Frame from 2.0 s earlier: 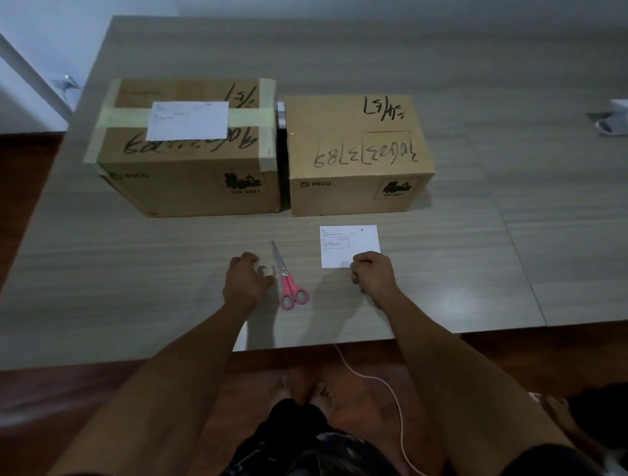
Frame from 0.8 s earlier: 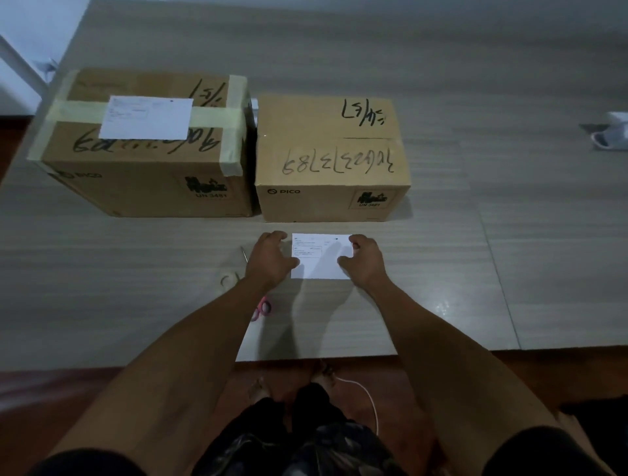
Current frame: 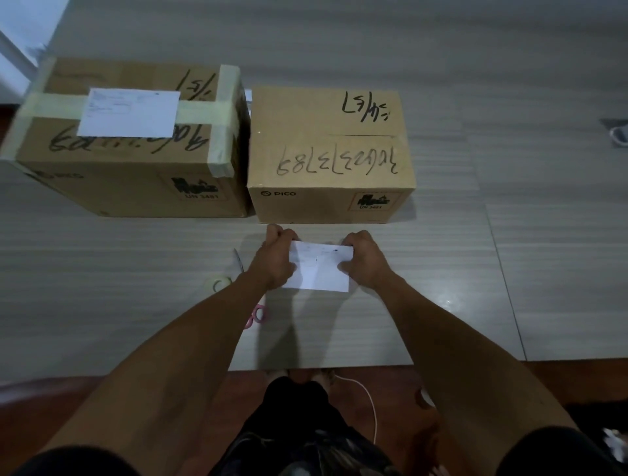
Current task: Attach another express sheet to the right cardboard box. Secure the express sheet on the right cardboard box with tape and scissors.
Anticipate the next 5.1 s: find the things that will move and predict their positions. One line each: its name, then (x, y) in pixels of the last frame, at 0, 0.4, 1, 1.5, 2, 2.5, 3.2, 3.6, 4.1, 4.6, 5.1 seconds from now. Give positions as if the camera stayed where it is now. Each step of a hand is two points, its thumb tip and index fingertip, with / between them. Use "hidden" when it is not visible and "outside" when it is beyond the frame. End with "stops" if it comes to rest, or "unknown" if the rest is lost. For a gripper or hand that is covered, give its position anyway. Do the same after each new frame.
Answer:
white express sheet: (319, 266) (319, 222) (329, 140) (334, 132) stops
clear tape roll: (221, 286) (221, 286) (221, 286) (221, 286) (221, 286) (221, 286) (221, 286) (221, 284) (230, 287) (280, 273) (317, 267)
pink-handled scissors: (252, 302) (252, 302) (252, 302) (252, 302) (252, 302) (252, 302) (252, 302) (252, 302) (247, 293) (320, 283) (355, 276)
left hand: (291, 266)/(295, 245) (289, 221)/(290, 215) (289, 134)/(285, 127) (299, 138)/(295, 122) (302, 147)/(301, 136) (295, 141)/(295, 130) (200, 236)/(201, 228) (205, 285)/(203, 272) (220, 303)/(219, 291) (274, 287)/(273, 275) (313, 278)/(311, 268)
right hand: (343, 268)/(343, 255) (344, 229)/(356, 212) (374, 144)/(389, 125) (375, 139)/(369, 121) (368, 142)/(363, 131) (363, 133)/(360, 123) (278, 208)/(275, 212) (245, 273)/(254, 265) (244, 303)/(253, 303) (317, 291)/(328, 292) (354, 282)/(362, 286)

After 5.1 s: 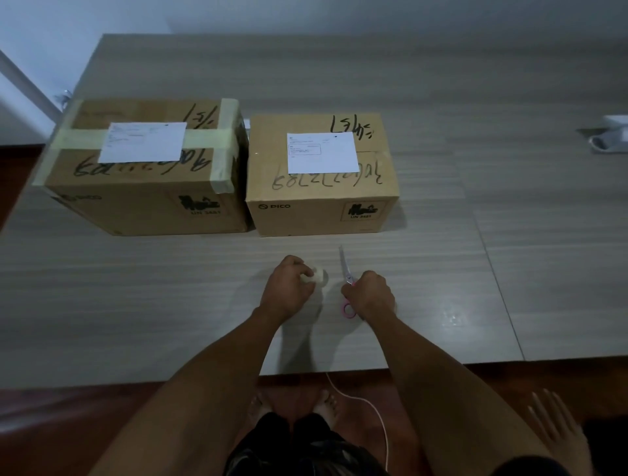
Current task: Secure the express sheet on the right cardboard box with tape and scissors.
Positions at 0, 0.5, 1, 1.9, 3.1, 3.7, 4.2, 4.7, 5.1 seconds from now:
clear tape roll: (315, 276) (311, 235) (294, 154) (289, 141) (275, 162) (279, 160) (278, 156) (304, 185) (308, 201)
left hand: (310, 285)/(309, 276) (315, 251)/(301, 235) (300, 177)/(288, 143) (289, 160)/(279, 119) (284, 149)/(279, 147) (289, 154)/(284, 123) (284, 161)/(280, 126) (309, 194)/(307, 168) (318, 197)/(315, 174)
right hand: (349, 288)/(357, 291) (329, 246)/(322, 241) (299, 156)/(299, 156) (298, 126)/(295, 131) (282, 117)/(282, 124) (283, 112)/(283, 118) (330, 136)/(330, 137) (349, 247)/(349, 249) (350, 284)/(357, 292)

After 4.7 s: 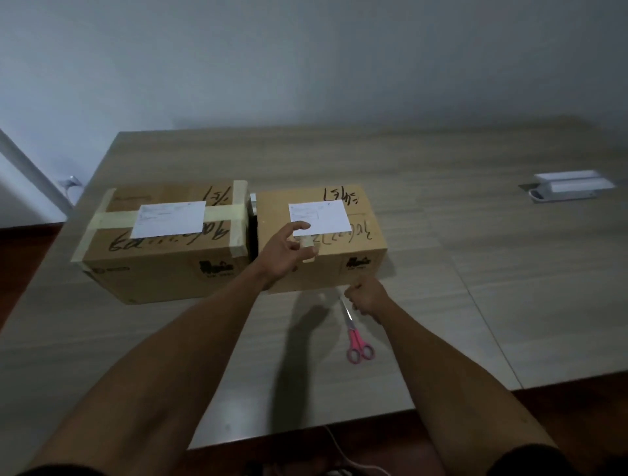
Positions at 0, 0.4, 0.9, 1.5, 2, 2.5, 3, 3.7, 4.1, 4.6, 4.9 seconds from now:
clear tape roll: (308, 244) (313, 258) (312, 264) (288, 235) (279, 233) (279, 240) (284, 243) (279, 241) (289, 243) (302, 242) (305, 245)
pink-handled scissors: (354, 335) (354, 334) (355, 334) (351, 283) (341, 230) (329, 237) (333, 238) (371, 225) (363, 227) stops
left hand: (316, 252)/(312, 231) (324, 253)/(320, 235) (319, 260)/(312, 243) (297, 230)/(294, 206) (287, 224)/(282, 201) (289, 241)/(293, 215) (298, 249)/(296, 210) (293, 245)/(269, 203) (302, 249)/(280, 204) (315, 251)/(284, 191) (318, 253)/(287, 189)
right hand: (350, 295)/(351, 296) (354, 331)/(362, 337) (355, 343)/(368, 339) (359, 307)/(364, 292) (358, 251)/(357, 251) (347, 251)/(344, 253) (351, 253)/(354, 252) (366, 248)/(374, 246) (362, 249)/(370, 240) (316, 201)/(318, 215) (296, 198)/(301, 213)

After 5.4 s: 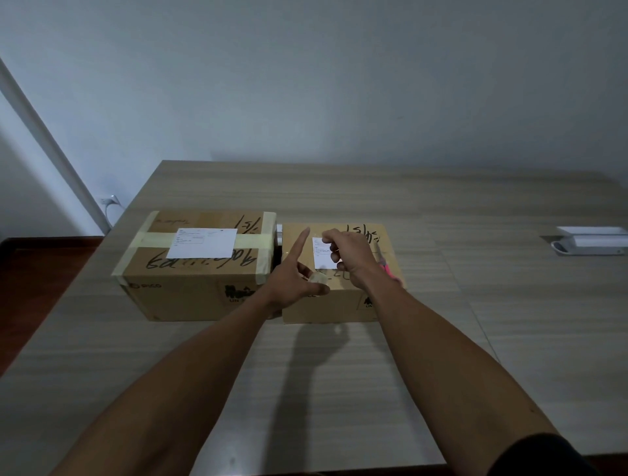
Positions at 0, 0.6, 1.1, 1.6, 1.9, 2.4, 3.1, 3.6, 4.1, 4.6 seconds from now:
clear tape roll: (317, 282) (297, 281) (294, 240) (298, 231) (297, 230) (294, 221) (295, 223) (296, 225) hidden hidden
left hand: (330, 292)/(308, 226) (312, 288)/(294, 244) (301, 221)/(291, 227) (323, 237)/(284, 214) (317, 239)/(285, 213) (317, 228)/(285, 205) (313, 233)/(287, 206) (313, 235)/(286, 205) (313, 234)/(281, 204) (309, 218)/(299, 201)
right hand: (324, 235)/(323, 245) (316, 239)/(317, 247) (331, 233)/(330, 238) (337, 237)/(341, 241) (334, 235)/(337, 240) (325, 234)/(333, 239) (325, 238)/(333, 233) (325, 241)/(332, 240) (328, 240)/(330, 237) (340, 219)/(335, 218)

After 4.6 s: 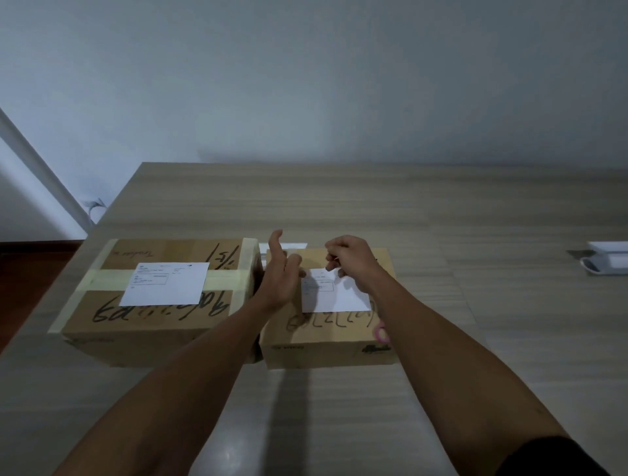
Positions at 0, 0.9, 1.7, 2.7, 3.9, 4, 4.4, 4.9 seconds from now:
clear tape roll: hidden (312, 286) (299, 283) (315, 291) (323, 296) (327, 296) (341, 304) (335, 302)
pink-handled scissors: (381, 328) (381, 328) (381, 328) (381, 328) (381, 328) (381, 328) (385, 324) (386, 316)
left hand: (294, 256)/(282, 232) (319, 285)/(306, 253) (304, 267)/(308, 257) (322, 278)/(322, 257) (332, 284)/(329, 259) (336, 290)/(333, 262) (345, 300)/(347, 271) (340, 303)/(342, 271)
right hand: (333, 251)/(327, 250) (319, 273)/(317, 273) (312, 250)/(312, 250) (320, 244)/(320, 242) (333, 249)/(334, 246) (350, 253)/(347, 252) (382, 306)/(397, 317) (385, 332)/(400, 321)

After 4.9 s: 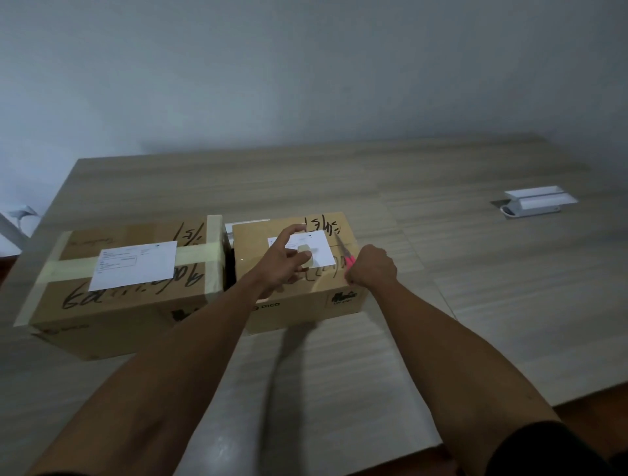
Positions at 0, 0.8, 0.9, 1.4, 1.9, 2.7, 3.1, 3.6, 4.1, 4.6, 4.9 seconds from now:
clear tape roll: (303, 256) (257, 237) (257, 239) (261, 242) (269, 245) (270, 254) (262, 274) hidden hidden hidden hidden
pink-handled scissors: (348, 259) (311, 236) (308, 235) (310, 234) (314, 233) (348, 250) (346, 259) stops
left hand: (307, 256)/(306, 228) (263, 231)/(260, 206) (262, 233)/(261, 207) (268, 238)/(269, 209) (275, 243)/(280, 216) (278, 259)/(268, 213) (269, 276)/(259, 224) (270, 283)/(256, 228) (285, 245)/(279, 198) (296, 241)/(290, 193) (282, 238)/(262, 204)
right hand: (349, 277)/(361, 267) (326, 256)/(338, 255) (326, 254)/(334, 252) (328, 251)/(335, 247) (332, 250)/(338, 246) (350, 267)/(360, 264) (344, 284)/(354, 277) (348, 282)/(354, 276) (303, 211)/(303, 216) (297, 209)/(301, 215) (304, 208)/(310, 215)

